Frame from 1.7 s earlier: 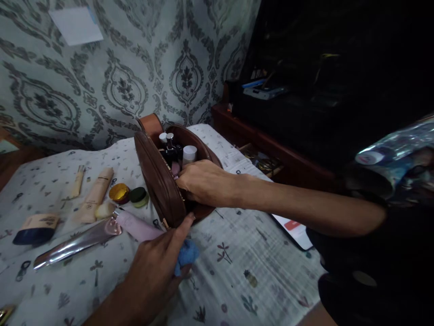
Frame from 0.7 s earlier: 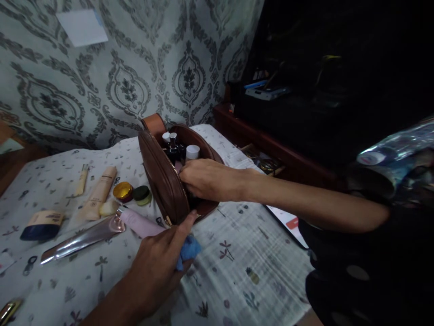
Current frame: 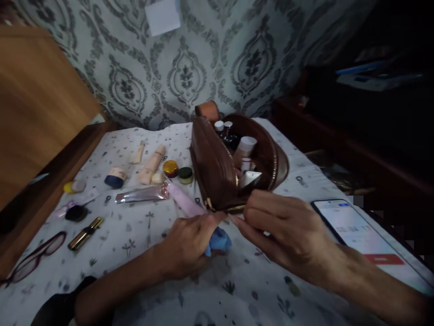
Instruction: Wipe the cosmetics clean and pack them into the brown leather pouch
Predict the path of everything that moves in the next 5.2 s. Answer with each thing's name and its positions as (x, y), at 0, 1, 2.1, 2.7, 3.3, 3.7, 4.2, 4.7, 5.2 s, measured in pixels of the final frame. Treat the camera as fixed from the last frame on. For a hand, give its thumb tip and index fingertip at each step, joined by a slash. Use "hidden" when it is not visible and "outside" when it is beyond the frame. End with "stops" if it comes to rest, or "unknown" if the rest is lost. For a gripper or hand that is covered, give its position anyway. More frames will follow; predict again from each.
blue cleaning cloth: (218, 241) (115, 234) (155, 225) (150, 221) (145, 231) (153, 234) (156, 232) (156, 240) (190, 244)
small gold-capped bottle: (86, 234) (119, 222) (164, 241) (166, 234) (157, 254) (159, 243) (165, 233) (177, 242) (241, 265)
left hand: (219, 242)/(225, 216) (123, 230)/(127, 229) (163, 218)/(164, 219) (160, 213)/(158, 218) (156, 215)/(153, 224) (159, 214)/(168, 220) (167, 214)/(172, 216) (165, 217)/(167, 215) (210, 223)/(209, 214)
right hand: (235, 213)/(254, 238) (147, 249)/(143, 229) (155, 252)/(167, 241) (165, 237)/(168, 228) (154, 259)/(161, 251) (155, 259)/(169, 235) (161, 243)/(174, 223) (174, 245)/(184, 230) (240, 261)/(243, 242)

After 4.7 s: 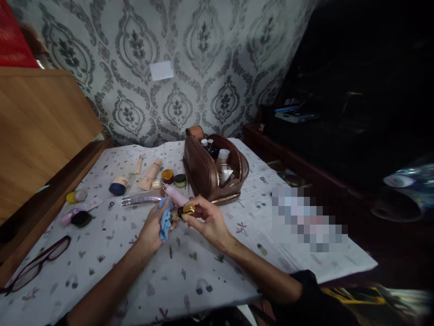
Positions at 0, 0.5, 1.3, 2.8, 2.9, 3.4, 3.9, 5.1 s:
blue cleaning cloth: (165, 221) (191, 218) (208, 191) (225, 170) (226, 169) (225, 167) (220, 164) (196, 169)
small gold-capped bottle: (184, 212) (216, 211) (237, 171) (228, 186) (228, 187) (229, 186) (230, 185) (233, 180)
left hand: (173, 200)/(171, 205) (204, 201)/(202, 199) (206, 204)/(226, 192) (217, 168)/(216, 172) (218, 168)/(218, 171) (226, 169)/(223, 173) (226, 166)/(222, 168) (205, 163)/(207, 164)
right hand: (181, 217)/(186, 210) (223, 214)/(223, 203) (241, 169)/(243, 155) (234, 182)/(232, 188) (235, 183)/(234, 189) (235, 180)/(231, 186) (239, 175)/(231, 181) (234, 175)/(233, 181)

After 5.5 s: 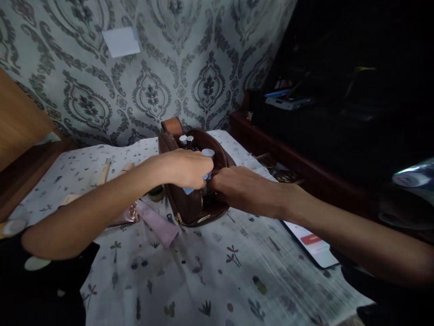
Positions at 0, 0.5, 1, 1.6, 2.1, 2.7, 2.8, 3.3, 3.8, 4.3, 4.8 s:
blue cleaning cloth: (190, 189) (195, 187) (192, 179) (189, 184) (194, 176) (136, 250) (137, 245) hidden hidden hidden hidden
shiny metallic tube: (124, 217) (124, 217) (124, 217) (124, 217) (124, 217) (124, 217) (124, 217) (89, 235) (89, 253) (82, 258) (89, 253)
long pale pink tube: (157, 225) (157, 225) (157, 225) (157, 225) (157, 225) (157, 225) (145, 214) (148, 227) (142, 220) (155, 226) (155, 226)
small pink floral tube: (9, 251) (9, 251) (9, 251) (9, 251) (9, 251) (9, 251) (9, 251) (9, 251) (9, 251) (16, 246) (23, 241)
left hand: (198, 181)/(195, 181) (203, 182)/(202, 177) (202, 187)/(204, 184) (201, 192)/(202, 189) (206, 175)/(209, 173) (142, 243)/(146, 237) (137, 244)/(142, 236) (109, 234)/(119, 219) (105, 243)/(121, 239) (16, 242)/(23, 233) (24, 248)/(16, 242)
right hand: (221, 188)/(220, 200) (217, 197)/(212, 188) (218, 198)/(203, 183) (221, 200)/(214, 194) (224, 197)/(217, 197) (163, 251)/(151, 235) (160, 241)/(148, 224) (155, 242)/(142, 224) (148, 240)/(141, 232) (124, 272)/(110, 261) (124, 272)/(112, 264)

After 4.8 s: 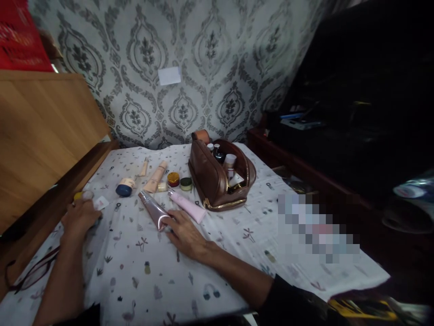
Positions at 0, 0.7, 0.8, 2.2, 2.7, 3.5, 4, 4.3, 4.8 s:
blue cleaning cloth: hidden (111, 208) (118, 217) (124, 205) (155, 231) (157, 215) (161, 210) (153, 209) (172, 215)
beige tube with navy cap: (125, 187) (125, 187) (125, 187) (125, 185) (169, 213) (168, 222) (173, 215) (169, 223) (180, 208)
shiny metallic tube: (154, 210) (154, 210) (155, 212) (154, 210) (168, 234) stops
small pink floral tube: (97, 205) (119, 200) (130, 207) (133, 225) stops
left hand: (99, 209)/(93, 204) (121, 189)/(119, 192) (134, 195)/(131, 197) (132, 187)/(122, 180) (176, 217)/(174, 208) (164, 194)/(170, 200) (170, 202)/(173, 199) (161, 196)/(166, 206) (185, 214)/(176, 194)
right hand: (168, 234)/(161, 226) (169, 227)/(161, 220) (169, 227)/(161, 220) (169, 228)/(162, 219) (175, 225)/(170, 200) (159, 240)/(162, 214) unknown

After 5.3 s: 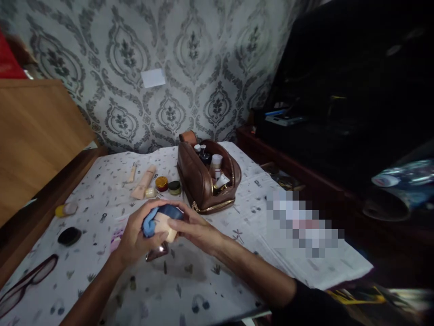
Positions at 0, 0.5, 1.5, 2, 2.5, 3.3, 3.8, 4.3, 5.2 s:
blue cleaning cloth: (150, 223) hidden hidden (191, 183) (191, 185) (189, 185) (188, 187) (171, 197) (139, 216)
beige tube with navy cap: (167, 222) (256, 152) hidden hidden hidden hidden hidden hidden (212, 175)
long pale pink tube: (184, 215) (184, 215) (184, 215) (184, 215) (184, 215) (184, 215) (184, 215) (184, 215) (170, 210)
left hand: (167, 228)/(167, 204) (204, 173)/(218, 171) (195, 179)/(214, 168) (195, 179)/(212, 169) (193, 180)/(210, 170) (191, 181)/(207, 171) (191, 191)/(204, 179) (154, 215)/(162, 205) (144, 211)/(149, 203)
right hand: (169, 221)/(166, 206) (257, 155)/(255, 143) (216, 174)/(211, 176) (211, 175)/(206, 176) unknown

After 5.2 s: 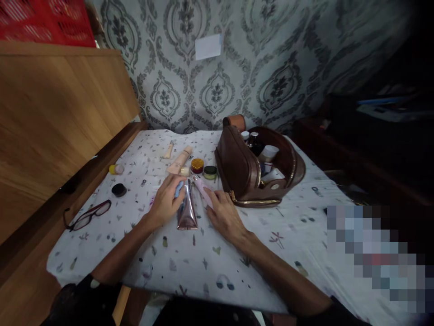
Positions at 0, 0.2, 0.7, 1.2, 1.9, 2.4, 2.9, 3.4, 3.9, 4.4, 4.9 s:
blue cleaning cloth: (179, 189) (185, 184) (171, 205) (175, 202) (145, 207) (175, 185) (200, 166) (209, 173) (210, 199) (192, 214) (206, 208)
long pale pink tube: (205, 192) (205, 193) (198, 207) (200, 200) (201, 195) (202, 197) (202, 196) (207, 201) hidden hidden hidden
small jar with dark green lid: (210, 171) (210, 171) (210, 171) (210, 171) (210, 171) (210, 171) (210, 171) (210, 171) (211, 197) (204, 204) (214, 193)
left hand: (184, 186)/(189, 180) (190, 182)/(194, 173) (182, 180)/(182, 190) (175, 173)/(180, 179) (164, 194)/(157, 189) (163, 180)/(159, 180) (203, 170)/(208, 157) (212, 177)/(214, 167) (219, 198)/(211, 197) (205, 181)/(202, 193) (214, 191)/(212, 185)
right hand: (212, 205)/(204, 189) (211, 203)/(208, 188) (208, 206)/(199, 203) (210, 200)/(202, 195) (207, 208)/(200, 197) (206, 209)/(199, 199) (208, 209)/(200, 199) (212, 205)/(206, 191) (207, 207)/(205, 191) (200, 218)/(201, 198) (216, 199)/(211, 189)

